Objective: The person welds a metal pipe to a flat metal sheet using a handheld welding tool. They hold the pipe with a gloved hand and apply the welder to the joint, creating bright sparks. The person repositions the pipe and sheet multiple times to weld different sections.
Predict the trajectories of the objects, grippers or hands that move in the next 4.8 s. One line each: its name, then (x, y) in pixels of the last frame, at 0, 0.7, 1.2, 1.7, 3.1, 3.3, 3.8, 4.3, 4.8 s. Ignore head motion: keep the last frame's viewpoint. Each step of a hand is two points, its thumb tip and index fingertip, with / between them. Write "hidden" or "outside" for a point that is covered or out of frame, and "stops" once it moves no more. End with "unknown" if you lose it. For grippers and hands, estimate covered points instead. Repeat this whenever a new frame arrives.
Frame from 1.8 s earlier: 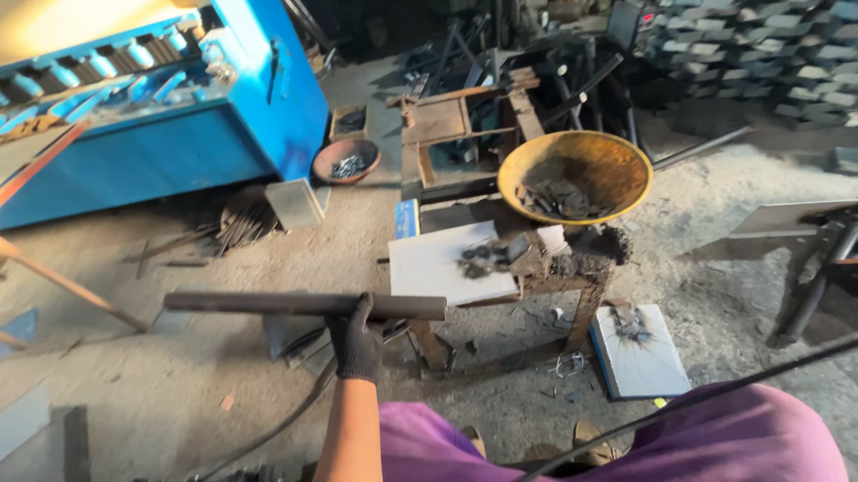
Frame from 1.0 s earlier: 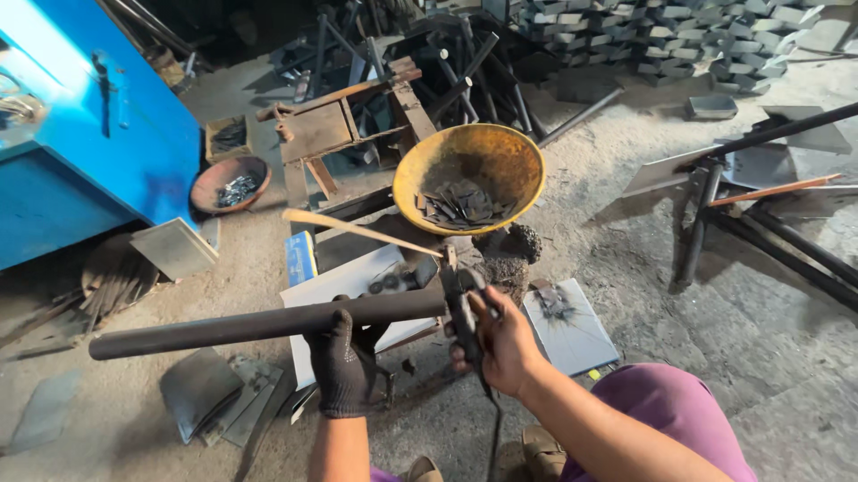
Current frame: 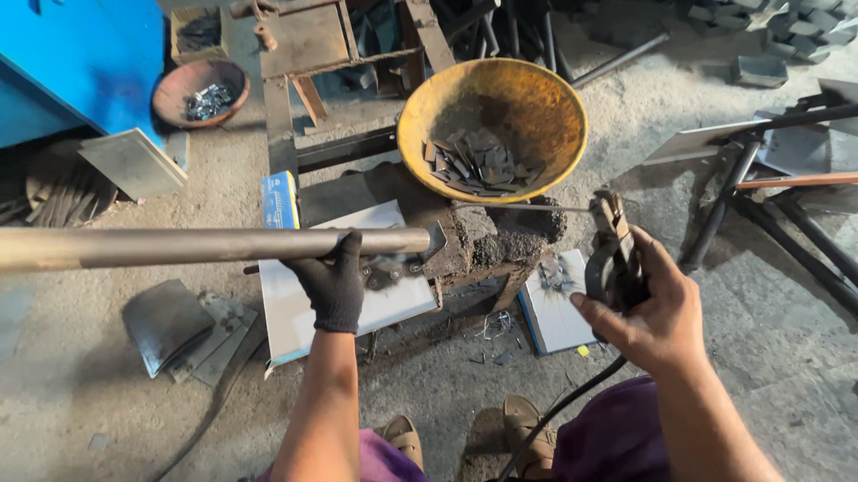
long metal pipe: (235, 245) (273, 229) (282, 226) (280, 222) (274, 221) stops
welding electrode holder with cable: (614, 254) (589, 269) (591, 269) (590, 264) (562, 288) (584, 271) (556, 290) (571, 287) (556, 286)
left hand: (354, 238)/(279, 233) (374, 235)/(296, 226) (378, 233)/(298, 226) (383, 231)/(303, 224) stops
right hand: (580, 300)/(620, 230) (556, 310)/(588, 244) (558, 307)/(589, 245) (559, 302)/(590, 242) (531, 329)/(569, 261) (546, 313)/(577, 253) (531, 334)/(559, 264) (540, 335)/(578, 264) (530, 330)/(557, 261)

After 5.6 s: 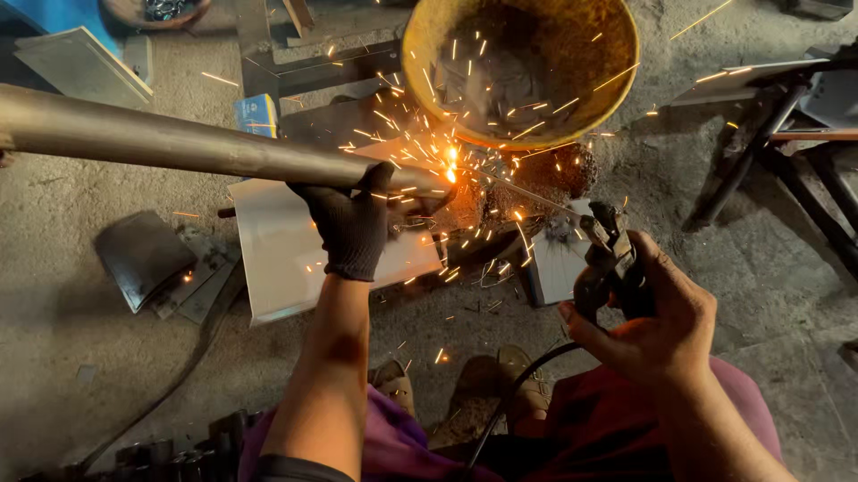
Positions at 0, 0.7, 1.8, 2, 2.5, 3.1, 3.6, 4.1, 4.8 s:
long metal pipe: (255, 155) (258, 155) (262, 153) (261, 153) (261, 156) (235, 142) (203, 124) (205, 138) (202, 139)
welding electrode holder with cable: (613, 262) (604, 260) (595, 278) (598, 279) (594, 281) (637, 270) (562, 378) (519, 374) (520, 361)
left hand: (388, 172)/(310, 152) (387, 169)/(285, 155) (388, 168)/(289, 158) (389, 166)/(299, 154) (388, 166)/(296, 154) (376, 169)/(303, 147) (323, 152)/(275, 128) (331, 160)/(276, 141) (327, 163)/(276, 143)
right hand: (567, 309)/(616, 231) (570, 308)/(621, 231) (558, 311)/(596, 249) (560, 316)/(602, 253) (557, 315)/(597, 255) (589, 299)/(636, 237) (529, 400)/(564, 348) (503, 398)/(514, 350) (506, 383)/(512, 340)

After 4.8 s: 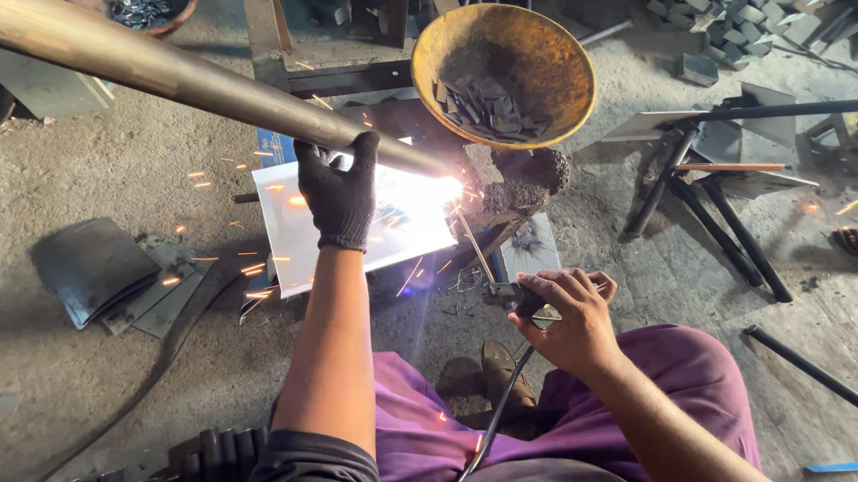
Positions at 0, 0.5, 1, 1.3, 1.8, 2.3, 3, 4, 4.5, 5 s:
long metal pipe: (268, 107) (275, 109) (273, 113) (272, 113) (274, 115) (276, 116) (264, 126) (196, 139) (156, 196) (140, 199)
flat metal sheet with bracket: (354, 217) (354, 217) (354, 217) (354, 217) (354, 217) (354, 217) (340, 220) (363, 80) (358, 93) (334, 90)
welding electrode holder with cable: (526, 297) (529, 296) (529, 291) (535, 291) (540, 294) (540, 282) (664, 264) (546, 269) (490, 267) (490, 265)
left hand: (373, 136)/(325, 120) (371, 137)/(324, 123) (372, 138)/(317, 121) (373, 139)/(316, 121) (371, 139)/(324, 126) (369, 139)/(321, 123) (357, 117)/(322, 123) (327, 151)/(304, 145) (298, 184)/(264, 177) (274, 180)/(241, 175)
right hand: (513, 320)/(521, 278) (515, 322)/(523, 278) (518, 319)/(529, 274) (522, 317)/(533, 271) (525, 317)/(535, 272) (529, 313)/(538, 265) (676, 250)/(675, 231) (488, 295)/(521, 238) (451, 297)/(479, 240) (454, 296)/(481, 242)

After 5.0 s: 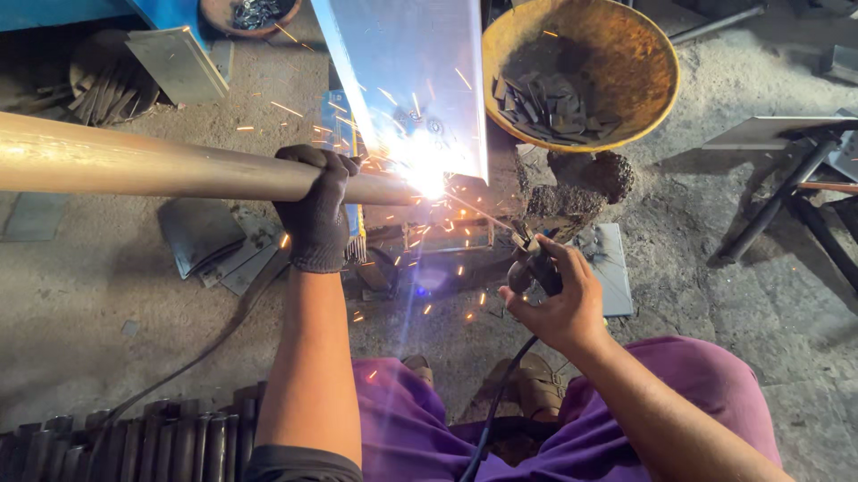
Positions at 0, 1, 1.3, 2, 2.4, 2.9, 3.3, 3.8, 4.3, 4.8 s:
long metal pipe: (235, 175) (238, 178) (238, 176) (257, 161) (281, 153) (293, 175) (414, 196) (487, 291) (471, 316) (476, 315)
flat metal sheet with bracket: (409, 80) (400, 83) (401, 79) (436, 77) (452, 83) (505, 112) (572, 314) (494, 332) (468, 296) (469, 295)
welding electrode holder with cable: (535, 264) (526, 273) (522, 273) (853, 230) outside (790, 442) (796, 452) stops
left hand: (344, 165)/(316, 159) (337, 169)/(308, 159) (338, 165)/(308, 159) (376, 165)/(352, 161) (345, 151)/(316, 143) (326, 163)/(306, 161) (468, 213)/(447, 199) (495, 296)/(506, 289) (476, 323)/(481, 328) (474, 327)/(466, 308)
right hand: (507, 292)/(541, 240) (504, 299)/(532, 245) (500, 302)/(529, 247) (830, 217)/(824, 156) outside (782, 427)/(756, 442) (848, 405)/outside (621, 335)/(632, 322) (599, 324)/(607, 310) (586, 316)/(594, 301)

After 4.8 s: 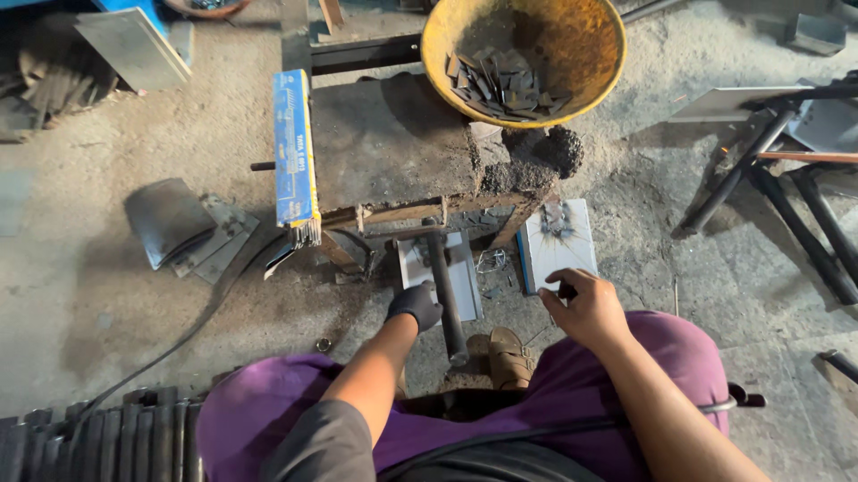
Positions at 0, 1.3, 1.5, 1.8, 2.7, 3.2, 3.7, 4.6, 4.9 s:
long metal pipe: (445, 297) (442, 278) stops
left hand: (442, 310)/(434, 291) (468, 321)/(451, 317) (469, 291)/(453, 284) (477, 311)/(445, 294) (469, 407)/(488, 349) (470, 397)/(486, 341) (370, 275)/(320, 246) (455, 339)/(466, 337) (459, 339)/(469, 332)
right hand: (543, 294)/(552, 279) (551, 299)/(556, 288) (561, 299)/(566, 290) (564, 291)/(571, 285) (554, 293)/(561, 284) (560, 296)/(567, 286) (572, 291)/(578, 284) stops

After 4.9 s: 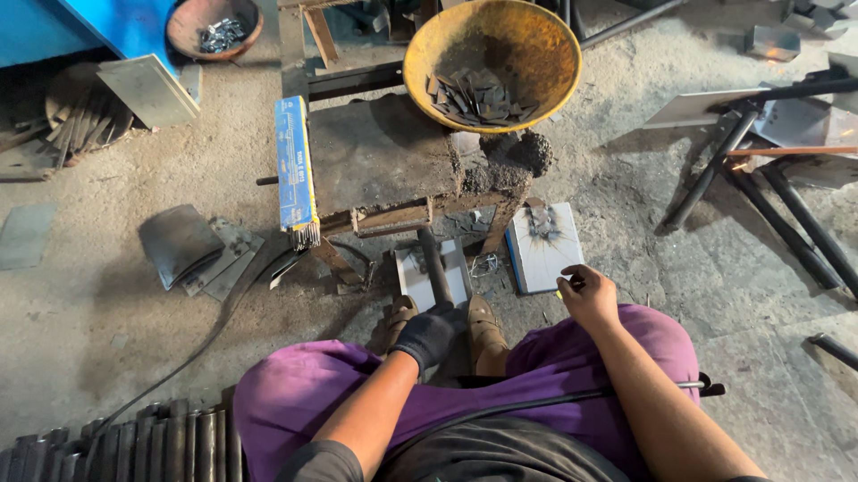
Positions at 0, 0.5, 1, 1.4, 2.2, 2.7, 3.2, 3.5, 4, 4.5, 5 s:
long metal pipe: (437, 273) (435, 267) (435, 267) (442, 262) (381, 226) (383, 168) (373, 122) (386, 128) (391, 120) stops
flat metal sheet with bracket: (432, 276) (432, 274) (432, 274) (436, 266) (501, 329) (417, 281) (390, 226) (395, 217) (402, 212) stops
left hand: (454, 330)/(463, 323) (363, 275)/(331, 249) (414, 308)/(405, 261) (454, 290)/(458, 286) (406, 171)/(379, 143) (404, 183)/(420, 132) (395, 149)/(406, 97) (383, 154)/(365, 101) (371, 204)/(367, 207) (400, 200)/(390, 183) (396, 202)/(392, 193)
right hand: (560, 280)/(565, 273) (571, 274)/(575, 265) (567, 257)/(570, 251) (571, 259)/(575, 252) (611, 237)/(609, 234) (577, 243)/(593, 223) (566, 247)/(580, 227) (557, 252)/(560, 235) (548, 187)/(544, 183) (482, 94)/(487, 87) (486, 69)/(495, 64)

